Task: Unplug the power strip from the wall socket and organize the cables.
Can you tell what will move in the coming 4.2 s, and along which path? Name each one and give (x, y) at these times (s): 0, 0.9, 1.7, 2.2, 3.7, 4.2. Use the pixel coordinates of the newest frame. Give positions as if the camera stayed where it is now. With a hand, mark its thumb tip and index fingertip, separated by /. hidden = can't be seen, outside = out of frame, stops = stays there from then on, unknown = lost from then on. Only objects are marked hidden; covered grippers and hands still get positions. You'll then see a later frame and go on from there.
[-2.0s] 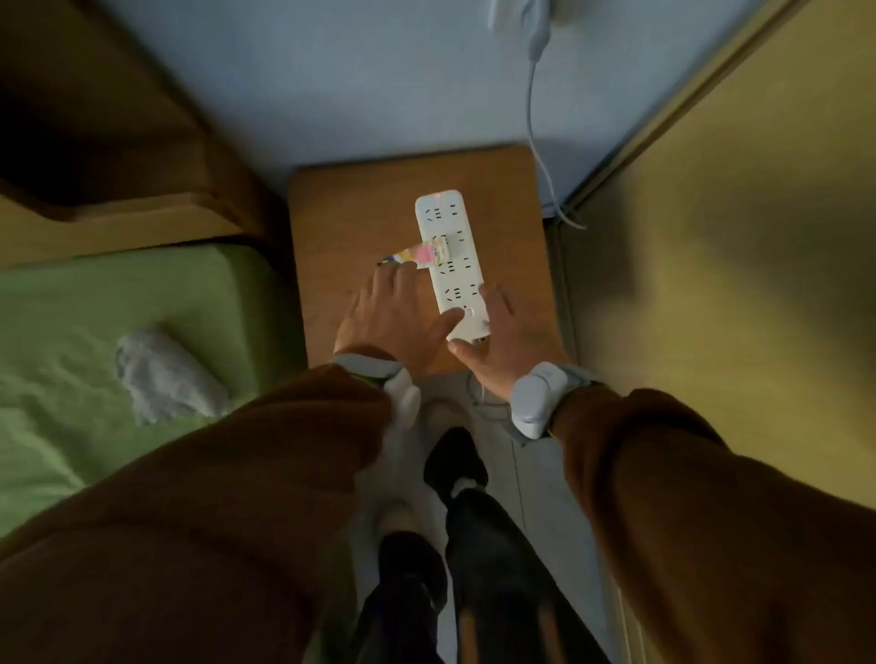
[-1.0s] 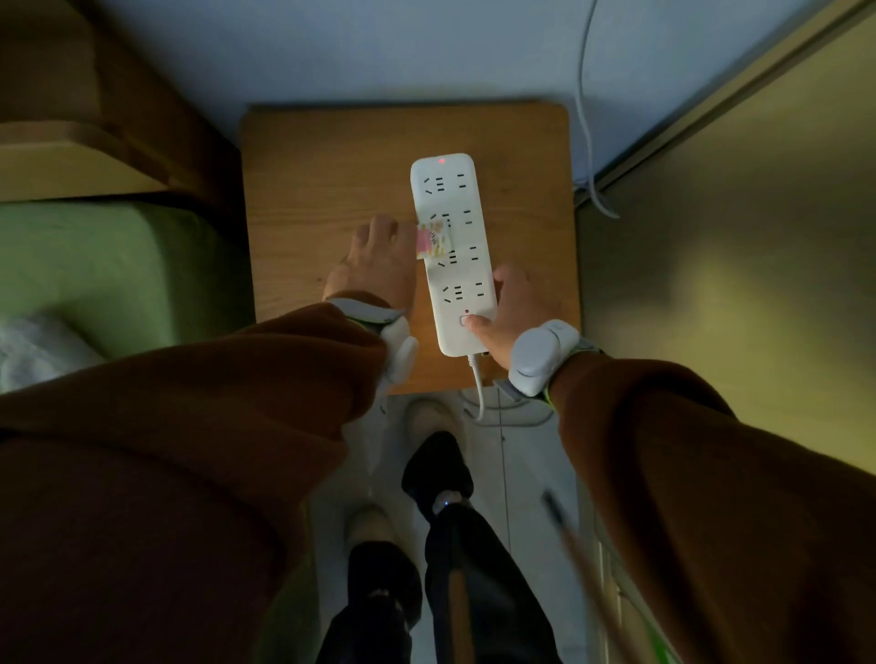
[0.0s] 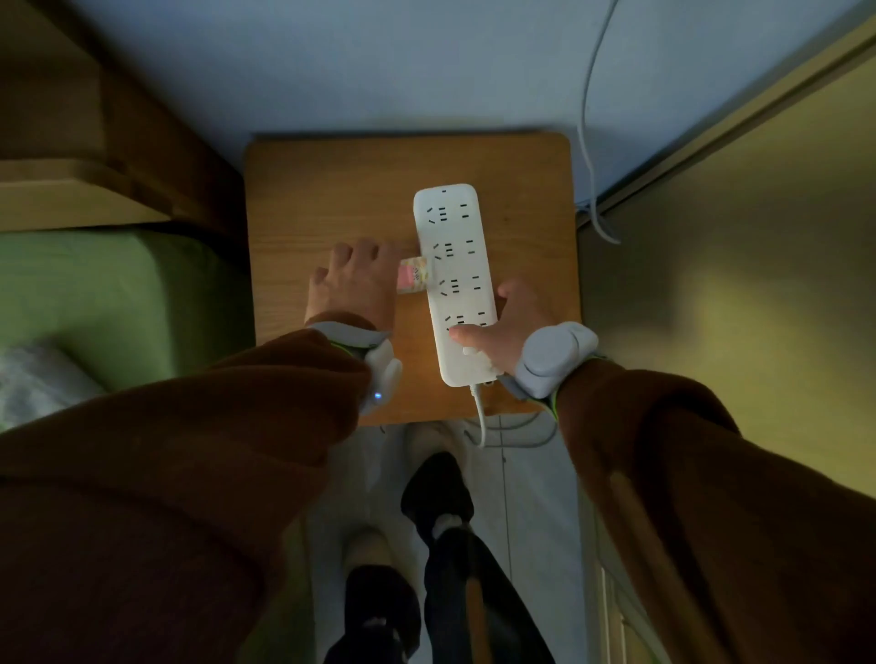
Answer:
white power cord with plug: (584, 148) (584, 148) (635, 150) (636, 150) (463, 98) (468, 88)
small colorful cream tube: (409, 275) hidden hidden hidden hidden (305, 262)
left hand: (385, 293)/(393, 252) (447, 195)/(417, 144) outside outside (436, 128)/(449, 48) (370, 46)/(361, 70)
right hand: (456, 327)/(494, 297) (554, 156)/(589, 169) outside outside (508, 104)/(498, 95) (559, 186)/(550, 151)

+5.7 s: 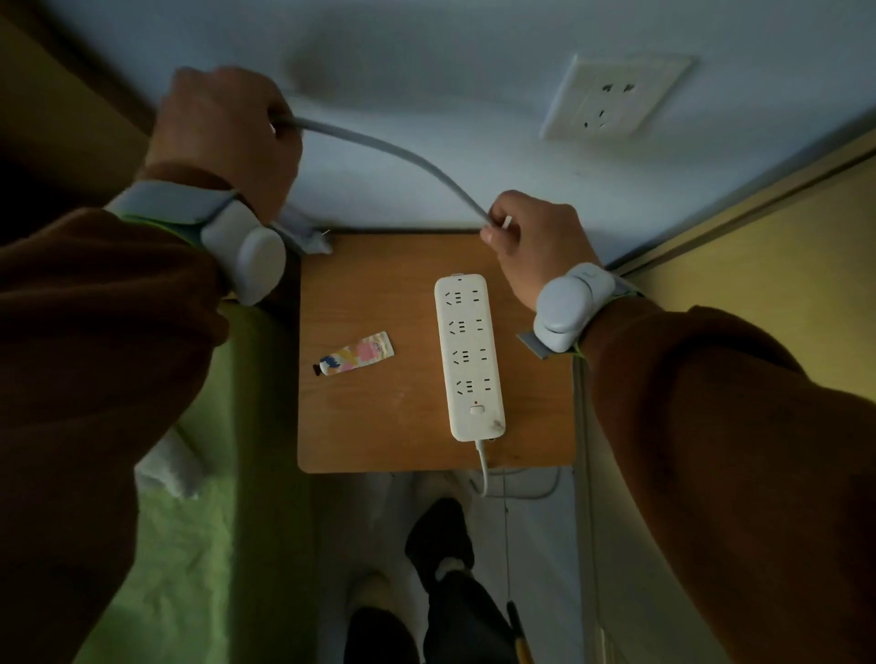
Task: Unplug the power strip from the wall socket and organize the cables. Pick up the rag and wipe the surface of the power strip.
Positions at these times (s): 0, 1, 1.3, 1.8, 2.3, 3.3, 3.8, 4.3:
white power cord with plug: (400, 152) (447, 249) (433, 265) (425, 287) (422, 280) stops
green and grey rag: (171, 463) (171, 463) (171, 463) (171, 463) (171, 463) (171, 463) (171, 463) (165, 442)
left hand: (292, 115)/(279, 120) (391, 245)/(383, 245) (376, 272)/(365, 264) (406, 310)/(390, 279) (427, 375)/(419, 373) (387, 462)/(377, 432) (171, 537)/(164, 520) (203, 477)/(203, 475)
right hand: (485, 221)/(491, 229) (485, 268)/(482, 255) (488, 290)/(485, 274) (483, 312)/(478, 279) (430, 375)/(482, 343) (382, 427)/(423, 398) (151, 550)/(190, 507) (256, 542)/(276, 523)

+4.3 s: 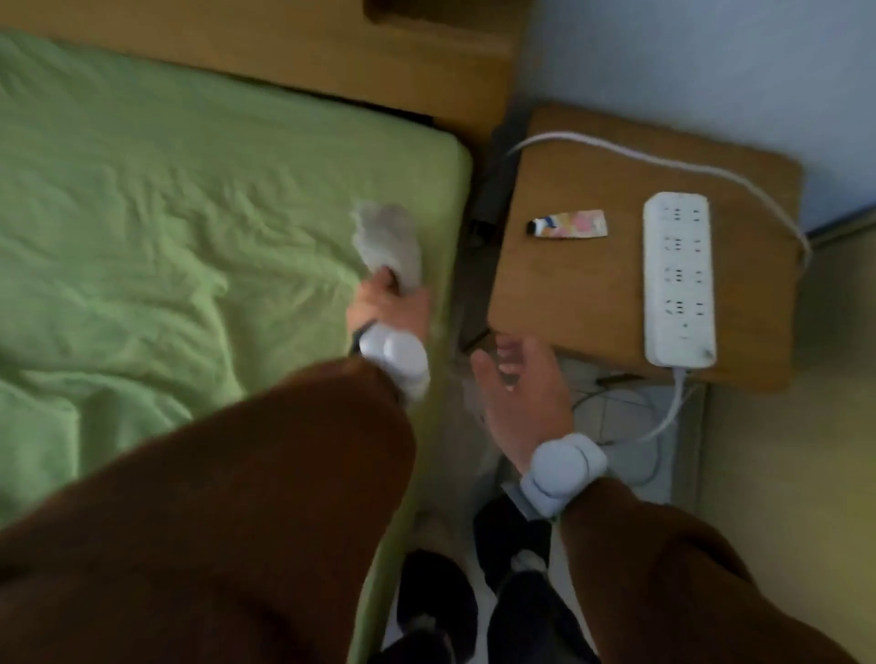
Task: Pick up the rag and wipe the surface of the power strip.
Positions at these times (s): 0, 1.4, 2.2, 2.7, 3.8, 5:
green and grey rag: (387, 244) (749, 531) (732, 534) (766, 531) (663, 340) (734, 346)
left hand: (417, 288)/(412, 290) (744, 506)/(745, 501) (743, 511)/(756, 479) outside/(852, 446) (674, 338)/(691, 335) (757, 351)/(753, 338)
right hand: (479, 351)/(495, 343) (807, 547)/(765, 499) (809, 620)/(809, 594) outside (710, 405)/(692, 402) (631, 420)/(662, 412)

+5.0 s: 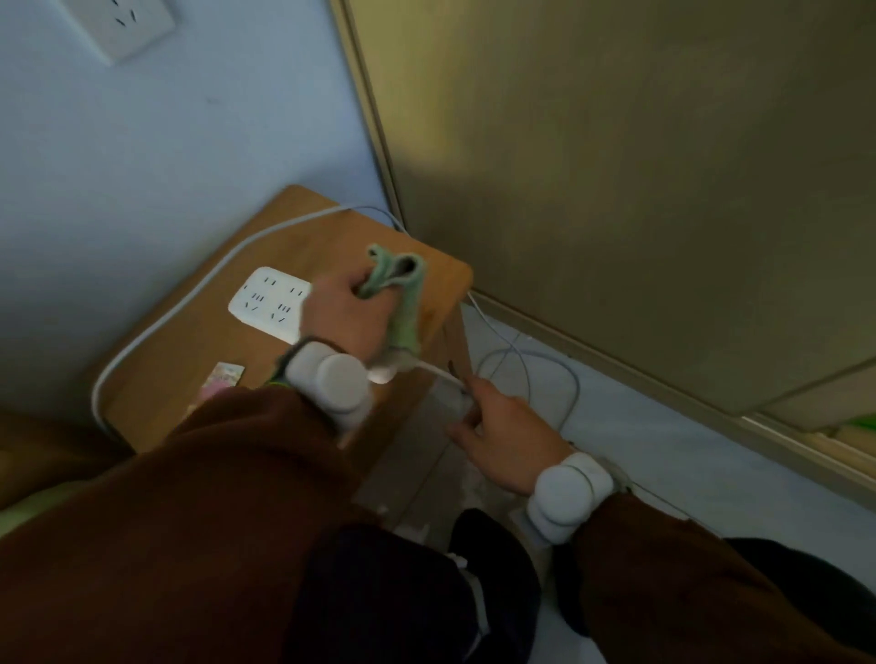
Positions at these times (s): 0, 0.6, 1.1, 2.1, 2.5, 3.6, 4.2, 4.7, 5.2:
green and grey rag: (397, 294) (382, 306) (459, 336) (542, 247) (495, 322) (305, 269) (465, 341) (446, 303) (400, 224)
left hand: (399, 281)/(393, 276) (371, 311)/(376, 309) (459, 320)/(455, 313) (522, 265)/(521, 257) (506, 309)/(471, 324) (295, 267)/(297, 246) (434, 330)/(445, 321) (422, 314)/(419, 308) (391, 225)/(390, 227)
right hand: (446, 420)/(457, 379) (435, 418)/(449, 375) (445, 417)/(446, 388) (438, 425)/(453, 377) (432, 426)/(454, 378) (434, 419)/(451, 372) (436, 411)/(444, 368) (422, 422)/(432, 381) (424, 425)/(435, 378)

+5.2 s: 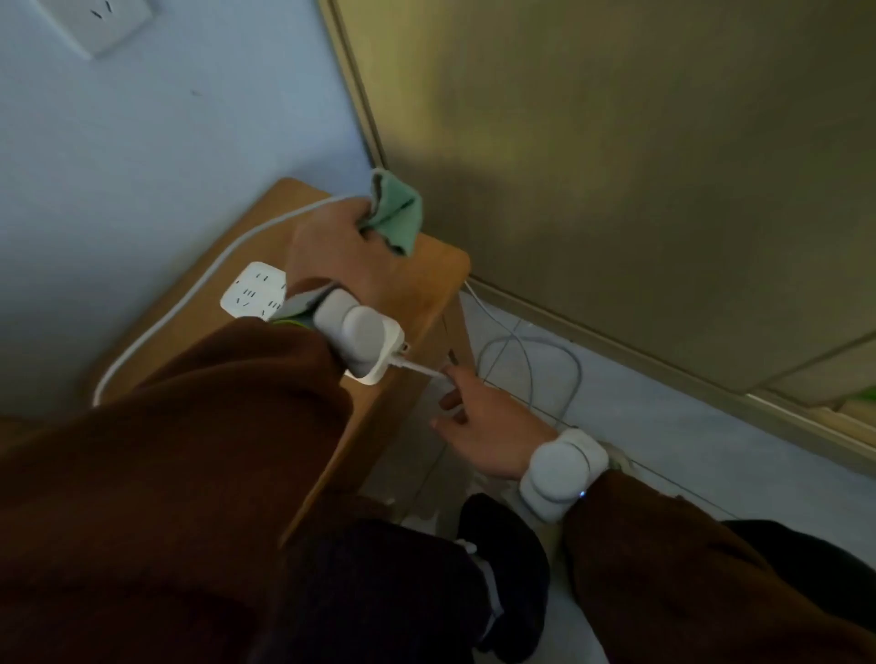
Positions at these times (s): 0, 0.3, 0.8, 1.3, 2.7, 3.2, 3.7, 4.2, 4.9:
white power strip: (260, 294) (260, 294) (260, 294) (260, 294) (297, 295) (343, 316) (303, 305) (309, 308) (313, 310)
green and grey rag: (394, 212) (456, 291) (275, 259) (419, 313) (460, 394) (295, 267) (474, 303) (484, 308) (410, 371)
left hand: (384, 214)/(384, 217) (441, 306)/(438, 293) (264, 272)/(272, 249) (414, 317)/(416, 321) (454, 369)/(456, 381) (292, 270)/(301, 267) (468, 289)/(455, 303) (473, 294)/(471, 298) (426, 376)/(432, 367)
right hand: (427, 415)/(436, 368) (423, 411)/(436, 364) (422, 408)/(434, 353) (424, 403)/(428, 354) (462, 343)/(441, 294) (457, 367)/(452, 338) (451, 368)/(437, 343) (455, 383)/(445, 387) (424, 338)/(430, 360)

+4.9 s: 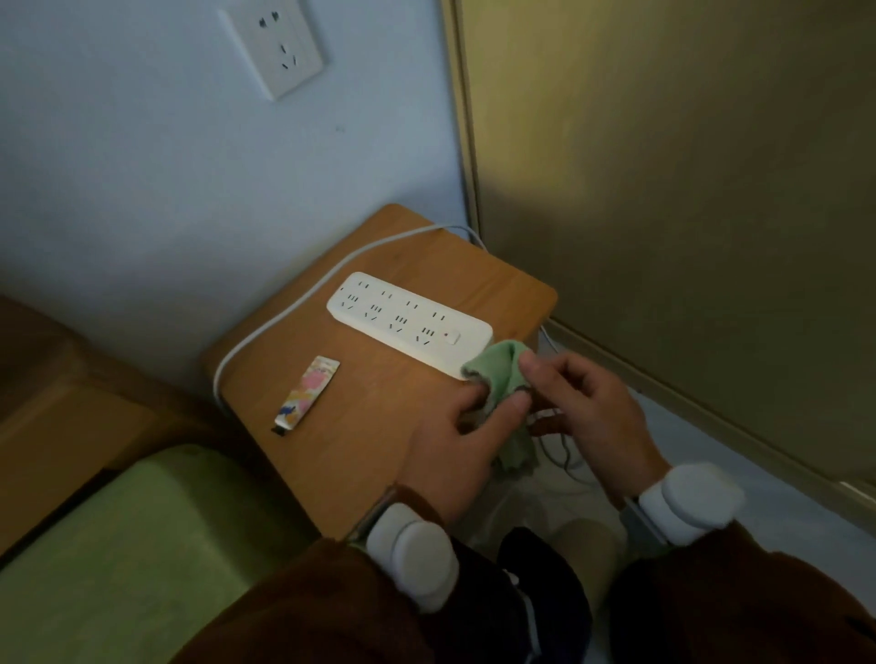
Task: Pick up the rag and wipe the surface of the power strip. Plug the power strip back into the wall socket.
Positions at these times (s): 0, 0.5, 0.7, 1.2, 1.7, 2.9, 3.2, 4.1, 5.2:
green and grey rag: (504, 390) (507, 419) (510, 415) (494, 405) (525, 419) (324, 476) (354, 461) (517, 388) outside
small colorful cream tube: (305, 394) (305, 394) (305, 394) (305, 394) (305, 394) (305, 394) (317, 375) (494, 340) outside
left hand: (520, 398)/(523, 390) (467, 389)/(475, 380) (462, 381)/(466, 375) (463, 385)/(464, 369) (511, 420)/(509, 381) (266, 385)/(272, 397) (324, 392)/(304, 372) (488, 348)/(472, 336) outside
right hand: (525, 362)/(521, 384) (540, 386)/(543, 382) (559, 375)/(554, 361) (533, 385)/(552, 368) (515, 389)/(510, 390) (314, 450)/(319, 433) (348, 433)/(352, 429) (494, 348)/(491, 347) outside

